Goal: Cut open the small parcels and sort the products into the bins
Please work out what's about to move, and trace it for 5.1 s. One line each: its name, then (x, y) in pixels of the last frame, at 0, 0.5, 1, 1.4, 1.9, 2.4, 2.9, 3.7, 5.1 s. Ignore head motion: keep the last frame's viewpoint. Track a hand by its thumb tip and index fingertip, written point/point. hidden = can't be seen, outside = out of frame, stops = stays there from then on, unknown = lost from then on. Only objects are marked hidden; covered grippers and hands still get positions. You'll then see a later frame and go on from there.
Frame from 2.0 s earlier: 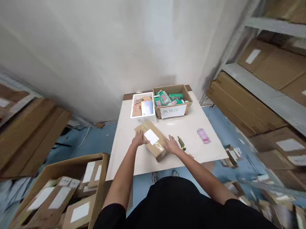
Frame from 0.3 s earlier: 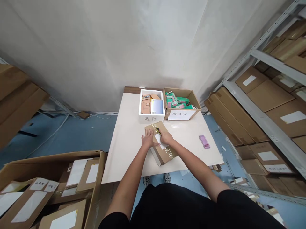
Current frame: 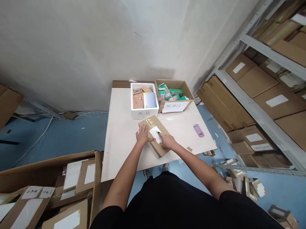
small taped cardboard parcel: (156, 135) (158, 135) (160, 131) (165, 131) stops
black and yellow utility knife: (160, 135) (178, 155) (180, 127) (189, 126) (188, 133) (186, 132) (186, 133) (187, 133) (183, 135)
left hand: (156, 139)/(147, 125) (156, 139)/(147, 125) (162, 137)/(152, 128) (166, 136)/(158, 130) (169, 133)/(163, 126) (169, 133)/(163, 125) (168, 132)/(163, 125) (169, 132)/(164, 125) (157, 128)/(153, 123)
right hand: (162, 142)/(159, 134) (182, 160)/(176, 153) (174, 131)/(180, 124) (188, 124)/(186, 125) (182, 128)/(185, 133) (182, 129)/(184, 134) (181, 127)/(184, 132) (184, 132)/(186, 136) (176, 131)/(182, 130)

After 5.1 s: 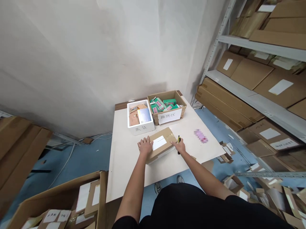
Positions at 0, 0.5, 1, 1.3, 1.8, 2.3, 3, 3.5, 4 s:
small taped cardboard parcel: (159, 144) (170, 144) (162, 143) (162, 147) (161, 145) (161, 146) stops
black and yellow utility knife: (179, 144) (182, 136) (176, 129) (171, 125) (184, 144) (181, 139) (182, 144) (184, 144) (185, 143)
left hand: (152, 141)/(148, 136) (165, 144)/(165, 139) (168, 147)/(159, 142) (167, 147)/(162, 147) (167, 145)/(164, 139) unknown
right hand: (172, 141)/(179, 138) (176, 142)/(181, 137) (170, 139)/(174, 130) (168, 129)/(170, 125) (182, 142)/(181, 140) (182, 144)/(180, 141) (184, 148)/(181, 145) (181, 141)/(181, 142) (180, 138)/(181, 141)

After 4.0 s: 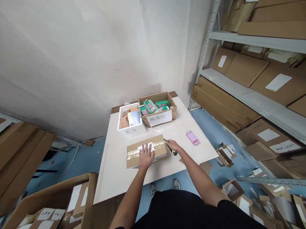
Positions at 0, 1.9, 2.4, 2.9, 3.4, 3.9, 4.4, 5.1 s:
small taped cardboard parcel: (146, 151) (146, 150) (138, 154) (118, 156) (124, 157) (132, 158) (132, 155) (131, 153)
black and yellow utility knife: (170, 147) (163, 150) (151, 158) (127, 162) (129, 154) (121, 140) (127, 147) (147, 156)
left hand: (153, 151)/(151, 144) (131, 161)/(131, 158) (129, 166)/(127, 163) unknown
right hand: (165, 142)/(167, 144) (161, 144)/(161, 146) (148, 150)/(150, 152) (123, 161)/(126, 162) (125, 153)/(128, 155) (117, 143)/(121, 142) (123, 150)/(127, 147) (144, 157)/(150, 156)

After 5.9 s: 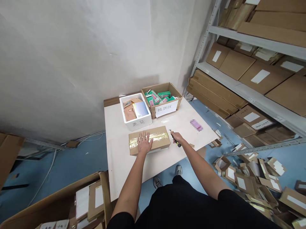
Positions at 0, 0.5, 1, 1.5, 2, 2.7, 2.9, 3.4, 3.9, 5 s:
small taped cardboard parcel: (149, 141) (149, 139) (149, 139) (149, 139) (149, 140) (150, 138) (149, 136) (160, 138) (165, 139) (166, 134)
black and yellow utility knife: (175, 138) (173, 135) (173, 135) (172, 135) (174, 138) (172, 143) (171, 134) (174, 132) (178, 120) (186, 129)
left hand: (152, 138)/(148, 132) (151, 137)/(147, 131) (152, 137)/(148, 131) (152, 137)/(148, 131) (152, 137)/(148, 131) (147, 134)/(143, 128) (144, 136)/(138, 132) (157, 133)/(153, 128) (168, 140)/(158, 141) (173, 133)/(168, 128)
right hand: (170, 131)/(172, 136) (166, 130)/(170, 135) (167, 131)/(169, 134) (166, 132)/(169, 134) (167, 137)/(170, 139) (165, 139)/(170, 140) (164, 129)/(170, 130) (167, 135)/(173, 130) (173, 123)/(177, 118) (184, 128)/(183, 126)

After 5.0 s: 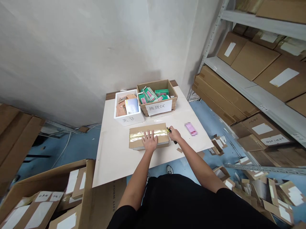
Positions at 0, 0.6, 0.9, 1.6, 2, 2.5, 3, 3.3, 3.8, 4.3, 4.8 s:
small taped cardboard parcel: (149, 136) (149, 137) (149, 137) (149, 137) (148, 136) (146, 136) (149, 141) (148, 140) (150, 141) (151, 141) (157, 140)
black and yellow utility knife: (172, 134) (172, 135) (171, 134) (172, 138) (178, 143) stops
left hand: (156, 136)/(153, 131) (156, 136)/(153, 130) (156, 136)/(153, 131) (156, 137)/(153, 130) (155, 134)/(151, 129) (145, 135)/(137, 131) (146, 141)/(137, 141) (144, 140)/(136, 141) (139, 140)/(140, 147) (136, 143)/(133, 141) (151, 149)/(150, 143)
right hand: (170, 133)/(169, 130) (170, 134)/(169, 130) (169, 134)/(168, 130) (171, 139)/(169, 136) (176, 138)/(178, 138) (182, 140)/(185, 139) (152, 140)/(154, 132) (152, 139)/(153, 131) (154, 138)/(155, 128) (161, 134)/(164, 124) (162, 137)/(157, 133)

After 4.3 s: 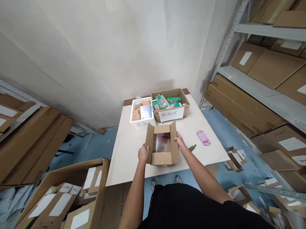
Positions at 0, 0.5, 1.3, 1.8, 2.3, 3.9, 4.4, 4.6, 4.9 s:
small taped cardboard parcel: (162, 145) (168, 145) (169, 144) (164, 139) (143, 143) (117, 145) stops
small red and white book: (162, 143) (162, 143) (162, 143) (157, 139) (129, 145) (157, 145) (158, 142) (162, 141) (162, 143)
clear plastic sleeve: (162, 143) (162, 143) (162, 143) (158, 137) (131, 143) (157, 144) (174, 135) stops
left hand: (148, 146)/(146, 144) (162, 153)/(162, 147) (172, 166)/(169, 162) (161, 160)/(159, 161) (141, 166)/(139, 169) (142, 159)/(146, 157) (159, 155)/(159, 153) (162, 154)/(162, 154) unknown
right hand: (173, 139)/(175, 129) (173, 143)/(169, 138) (169, 133)/(166, 124) (159, 155)/(157, 140) (142, 152)/(141, 143) (160, 161)/(160, 157) (182, 153)/(187, 145) (173, 159)/(171, 150) (174, 162)/(171, 153)

